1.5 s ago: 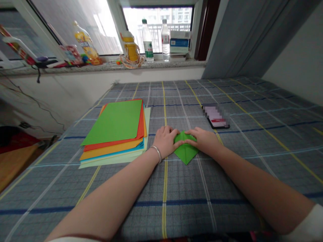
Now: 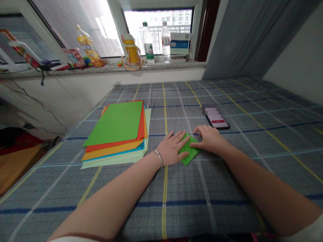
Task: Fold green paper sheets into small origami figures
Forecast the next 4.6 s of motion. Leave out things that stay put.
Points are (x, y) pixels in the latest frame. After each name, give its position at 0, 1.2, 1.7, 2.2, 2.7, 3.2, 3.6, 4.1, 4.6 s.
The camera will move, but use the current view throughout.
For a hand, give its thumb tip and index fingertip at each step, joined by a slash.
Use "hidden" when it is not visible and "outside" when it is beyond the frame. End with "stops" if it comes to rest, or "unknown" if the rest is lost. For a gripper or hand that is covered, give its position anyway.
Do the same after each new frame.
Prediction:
folded green origami paper: (188, 149) (188, 148) (187, 126) (183, 129) (184, 125) (185, 125) (185, 133) (186, 145) (186, 147)
left hand: (188, 154)/(189, 138) (188, 152)/(188, 135) (192, 153)/(193, 135) (189, 149)/(194, 145) (181, 138)/(187, 129) (174, 132)/(179, 126) (173, 130)/(175, 124) (173, 137)/(176, 135) (177, 141)/(182, 134)
right hand: (191, 144)/(196, 134) (194, 139)/(198, 143) (191, 134)/(194, 137) (194, 128)/(199, 136) (194, 132)/(193, 136) (194, 133)/(198, 118) (198, 128)/(195, 125) (194, 137)/(194, 138) (193, 140)/(189, 133)

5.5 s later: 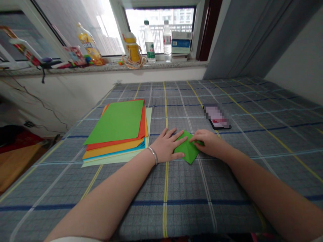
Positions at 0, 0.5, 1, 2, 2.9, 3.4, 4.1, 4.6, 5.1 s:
folded green origami paper: (187, 147) (188, 145) (188, 144) (186, 140) stops
left hand: (184, 156)/(187, 139) (182, 155)/(188, 147) (176, 145)/(181, 141) (182, 151)/(179, 149) (183, 150)/(182, 146) (181, 145)/(178, 147) (179, 138)/(176, 140) (178, 139)/(180, 136) (177, 139)/(178, 135)
right hand: (196, 143)/(189, 143) (195, 155)/(189, 144) (201, 148)/(190, 143) (194, 151)/(192, 151) (190, 148)/(185, 147) (190, 143)/(192, 150) (188, 136)/(191, 135) (189, 136)/(186, 134) (189, 137)/(186, 134)

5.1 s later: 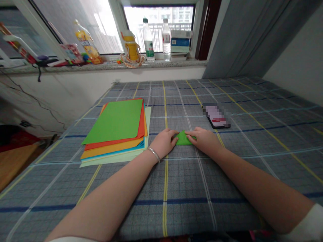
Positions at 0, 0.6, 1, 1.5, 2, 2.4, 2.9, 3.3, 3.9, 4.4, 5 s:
left hand: (177, 138)/(178, 134) (171, 141)/(167, 144) (169, 143)/(165, 144) (170, 143)/(167, 144) (170, 143)/(169, 143) (188, 151)/(188, 136) (189, 153)/(190, 136) (190, 154)/(190, 137) unknown
right hand: (188, 136)/(186, 133) (188, 136)/(186, 133) (188, 136)/(185, 133) (189, 136)/(186, 133) (190, 136)/(186, 133) (191, 135)/(188, 134) (192, 135)/(195, 136) (196, 141)/(204, 145) (199, 145)/(208, 147) (197, 146)/(196, 143) (201, 145)/(200, 147)

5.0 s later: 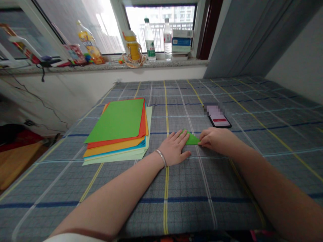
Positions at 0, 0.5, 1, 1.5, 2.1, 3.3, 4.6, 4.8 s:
folded green origami paper: (190, 139) (190, 139) (187, 135) (190, 136) (186, 134) (186, 138) (189, 134) (189, 131)
right hand: (202, 144)/(201, 147) (196, 146)/(194, 142) (194, 141)/(192, 141) (192, 140)/(192, 141) (196, 138)/(199, 139) (190, 141)/(189, 142) (202, 135)/(202, 136) (200, 130)/(200, 132)

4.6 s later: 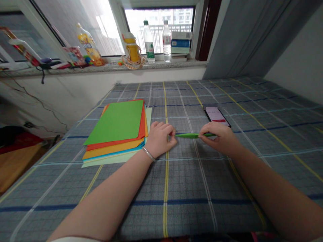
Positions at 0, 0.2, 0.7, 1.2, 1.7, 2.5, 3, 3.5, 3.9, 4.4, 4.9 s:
folded green origami paper: (189, 136) (189, 132) (183, 132) (184, 136) (184, 134) (183, 134) (186, 137) (188, 136) (188, 139) (188, 142) (189, 143)
left hand: (172, 136)/(172, 136) (171, 132)/(170, 133) (180, 131)/(180, 126) (183, 132)/(181, 121) (186, 135)/(185, 122) (186, 137)/(181, 118) (183, 138)/(186, 123) (189, 142)/(188, 126) (183, 138)/(188, 127) (181, 146)/(187, 133) (179, 146)/(188, 137)
right hand: (201, 136)/(201, 137) (200, 132)/(200, 133) (189, 139)/(189, 135) (188, 137)/(187, 135) (185, 140)/(186, 135) (186, 138)/(185, 129) (189, 137)/(185, 126) (189, 137)/(188, 135) (191, 136)/(185, 128) (194, 139)/(186, 133) (194, 142)/(186, 135)

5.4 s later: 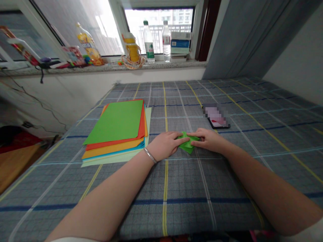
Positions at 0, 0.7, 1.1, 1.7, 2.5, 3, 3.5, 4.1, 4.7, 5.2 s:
folded green origami paper: (188, 143) (189, 143) (188, 141) (185, 133) (186, 127) (186, 136) (187, 140) (184, 139) (186, 131) (184, 134)
left hand: (179, 145)/(189, 140) (183, 149)/(189, 143) (186, 146)/(184, 135) (188, 143)/(172, 118) (185, 136)/(184, 143) (187, 135)/(184, 143) (182, 131)/(182, 138) (176, 128)/(174, 138) (181, 131)/(184, 129) (184, 134)/(186, 133)
right hand: (190, 143)/(186, 136) (188, 151)/(186, 137) (189, 146)/(189, 132) (192, 128)/(194, 130) (190, 130)/(192, 136) (191, 129)/(190, 140) (191, 128)/(191, 138) (183, 139)/(186, 144) (189, 133)/(186, 129) (188, 134)/(185, 131)

